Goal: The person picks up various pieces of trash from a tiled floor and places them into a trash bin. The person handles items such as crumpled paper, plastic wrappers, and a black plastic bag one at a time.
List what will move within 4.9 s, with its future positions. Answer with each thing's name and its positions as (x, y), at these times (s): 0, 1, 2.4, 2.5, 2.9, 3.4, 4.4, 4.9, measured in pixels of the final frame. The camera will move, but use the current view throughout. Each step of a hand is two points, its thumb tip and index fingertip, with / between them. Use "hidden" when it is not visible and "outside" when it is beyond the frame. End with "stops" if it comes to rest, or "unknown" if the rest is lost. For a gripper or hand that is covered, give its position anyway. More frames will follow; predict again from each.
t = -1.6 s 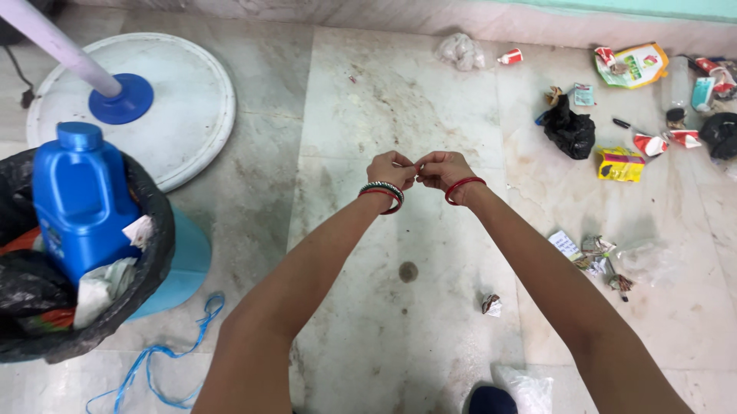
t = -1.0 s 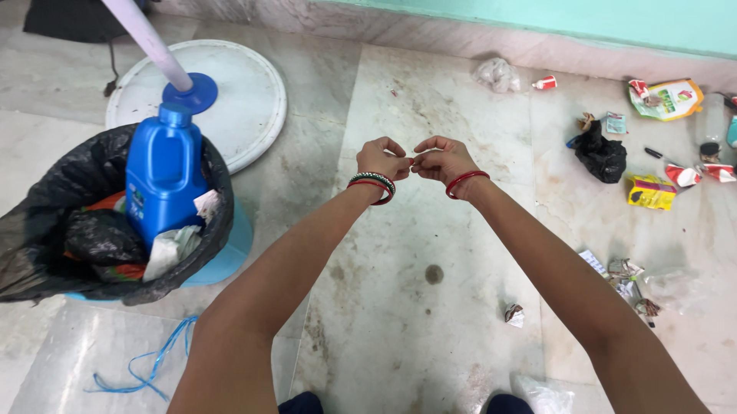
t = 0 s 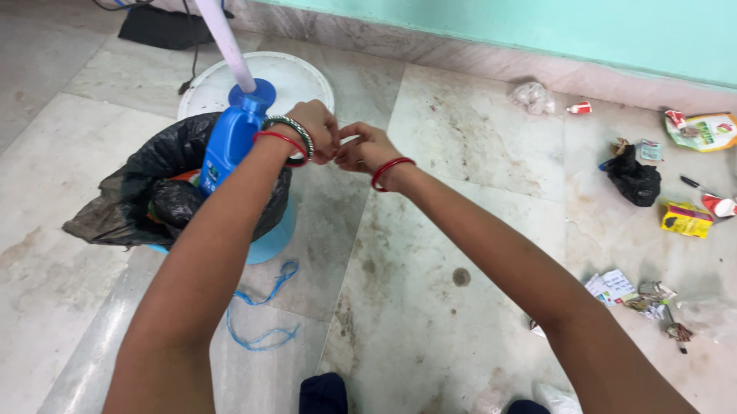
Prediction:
small white paper scrap: (597, 287) (597, 287) (597, 287) (597, 287) (597, 287) (580, 281) (518, 213) (507, 170)
left hand: (331, 154)/(333, 146) (324, 156)/(313, 136) (563, 256)/(560, 243) (562, 265)/(560, 254) (551, 273)/(547, 268) (541, 270)/(538, 265) (517, 219)/(514, 217) (502, 173)/(502, 169)
right hand: (350, 160)/(339, 137) (336, 163)/(326, 139) (567, 235)/(557, 228) (573, 248)/(565, 244) (596, 281)/(605, 269) (587, 279)/(596, 276) (519, 221)/(523, 212) (505, 176)/(506, 173)

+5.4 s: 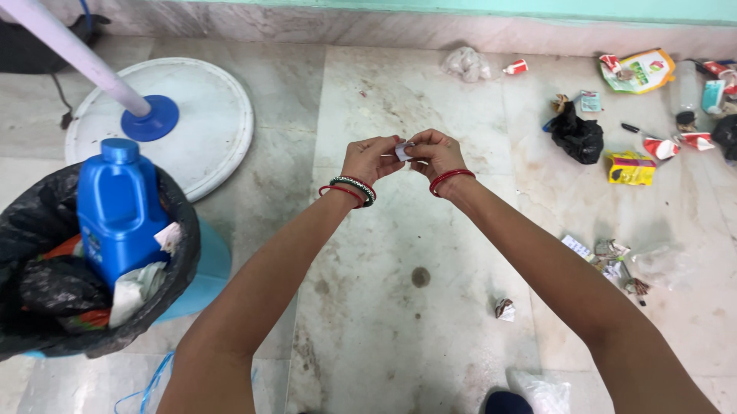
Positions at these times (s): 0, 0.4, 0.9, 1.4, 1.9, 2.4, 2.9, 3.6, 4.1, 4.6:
small white paper scrap: (403, 151) (385, 147) (360, 152) (304, 157) (222, 200) (168, 238) (163, 223) stops
left hand: (393, 143)/(401, 144) (377, 148)/(376, 143) (354, 149)/(348, 141) (290, 159)/(292, 151) (203, 207)/(208, 201) (130, 269)/(133, 269) (200, 211)/(201, 203) (361, 159)/(361, 146) (488, 179)/(482, 165) (499, 225)/(495, 213)
right hand: (408, 150)/(414, 144) (395, 140)/(394, 138) (362, 148)/(364, 142) (305, 155)/(308, 153) (221, 206)/(220, 199) (177, 253)/(160, 231) (228, 201)/(217, 198) (374, 150)/(366, 142) (484, 167)/(486, 161) (531, 211)/(530, 208)

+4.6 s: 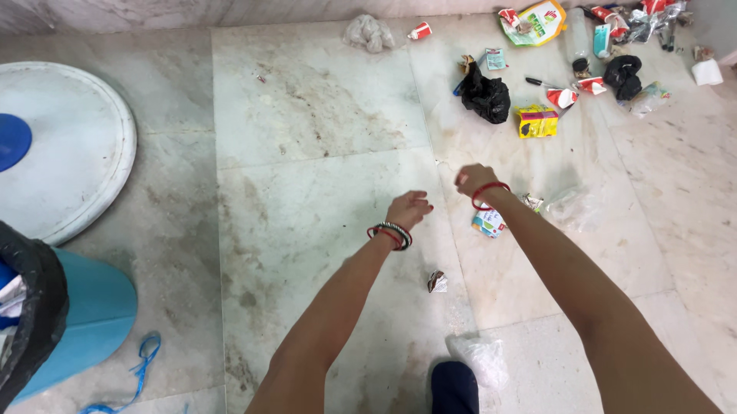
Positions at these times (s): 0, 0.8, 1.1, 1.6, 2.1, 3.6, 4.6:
colourful printed paper packet with handwriting: (488, 222) (465, 214) (427, 187) (391, 190) (378, 174) (250, 138) (1, 269)
left hand: (430, 208)/(426, 195) (428, 220)/(426, 211) (407, 188)/(416, 205) (387, 196)/(371, 179) (366, 181)/(370, 170) (249, 137)/(243, 133) (16, 295)/(11, 271)
right hand: (460, 187)/(458, 184) (464, 209)/(472, 199) (430, 186)/(437, 181) (395, 202)/(397, 198) (381, 180)/(383, 174) (262, 132)/(262, 118) (27, 271)/(16, 257)

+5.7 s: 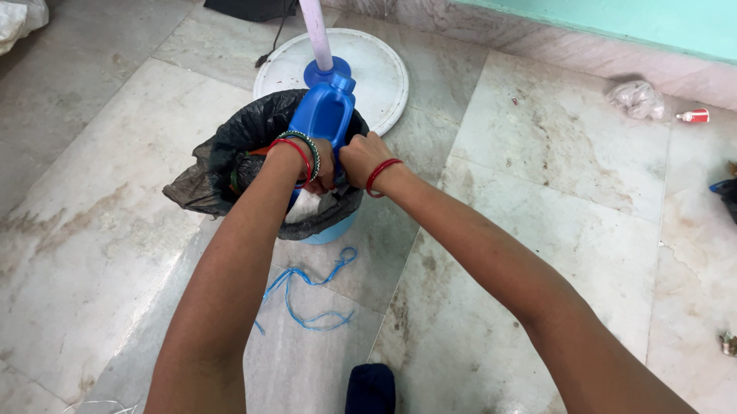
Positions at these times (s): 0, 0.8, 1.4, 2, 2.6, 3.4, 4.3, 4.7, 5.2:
colourful printed paper packet with handwriting: (339, 181) (345, 163) stops
crumpled brown and white wrapper: (608, 346) (608, 346) (608, 346) (608, 346) (606, 337) (588, 242) (544, 157) (465, 140) (345, 158)
left hand: (331, 189)/(328, 185) (386, 135)/(382, 131) (512, 142)/(515, 130) (606, 248)/(614, 245) (609, 339)/(593, 325) (583, 244)/(583, 238) (539, 165)/(544, 153) (451, 148)/(450, 139) (339, 171)/(341, 160)
right hand: (353, 169)/(353, 170) (391, 112)/(389, 103) (519, 103)/(518, 103) (623, 229)/(616, 222) (622, 344)/(619, 332) (591, 246)/(597, 240) (547, 160)/(554, 161) (465, 144)/(471, 140) (356, 160)/(349, 156)

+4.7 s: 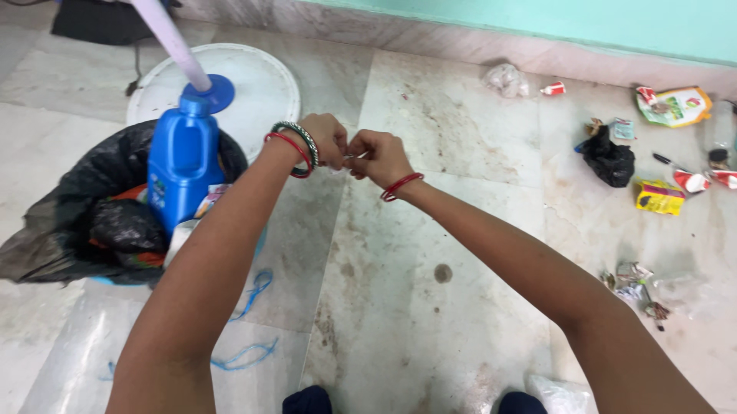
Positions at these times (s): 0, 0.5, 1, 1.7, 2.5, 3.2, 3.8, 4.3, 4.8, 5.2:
crumpled brown and white wrapper: (349, 159) (219, 200) (226, 210) hidden hidden hidden hidden hidden hidden hidden
crumpled black plastic bag: (608, 159) (608, 159) (608, 159) (608, 159) (608, 159) (608, 159) (608, 159) (601, 141) (574, 164) (568, 163)
left hand: (337, 169)/(335, 159) (216, 215)/(219, 202) (214, 206)/(218, 195) (433, 132)/(429, 126) (675, 192)/(671, 184) (556, 198)/(553, 191) (571, 187)/(572, 180) (570, 191)/(570, 190) (567, 176)/(540, 177) (570, 165)/(552, 158)
right hand: (348, 162)/(353, 158) (234, 200)/(224, 198) (240, 202)/(232, 204) (451, 121)/(439, 112) (675, 190)/(677, 180) (597, 215)/(592, 205) (591, 188)/(611, 171) (588, 174)/(605, 163) (587, 191)/(587, 195) (569, 186)/(584, 173)

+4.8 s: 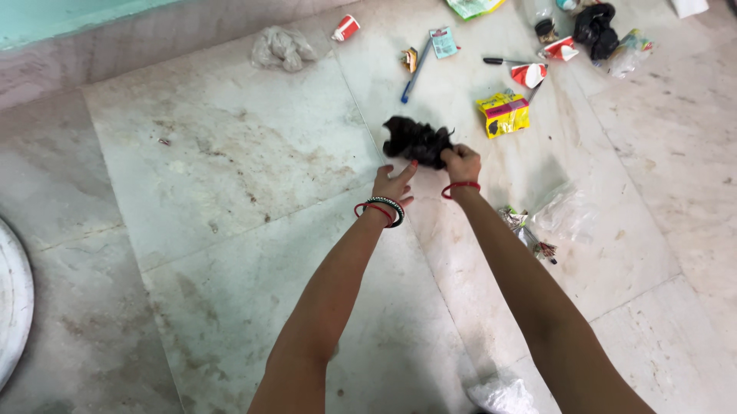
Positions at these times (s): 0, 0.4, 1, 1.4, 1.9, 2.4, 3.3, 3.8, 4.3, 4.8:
crumpled black plastic bag: (417, 141) (406, 163) (418, 160) (426, 168) (408, 163) (394, 178) outside outside outside outside
left hand: (416, 164)/(393, 166) (411, 158)/(390, 151) (409, 165)/(394, 147) (418, 160)/(414, 155) (394, 153)/(385, 139) (400, 181)/(375, 147) outside outside outside outside
right hand: (446, 154)/(448, 158) (424, 171)/(432, 148) (431, 165)/(435, 143) (440, 162)/(438, 140) (431, 178)/(429, 138) (404, 159)/(422, 145) outside outside outside outside

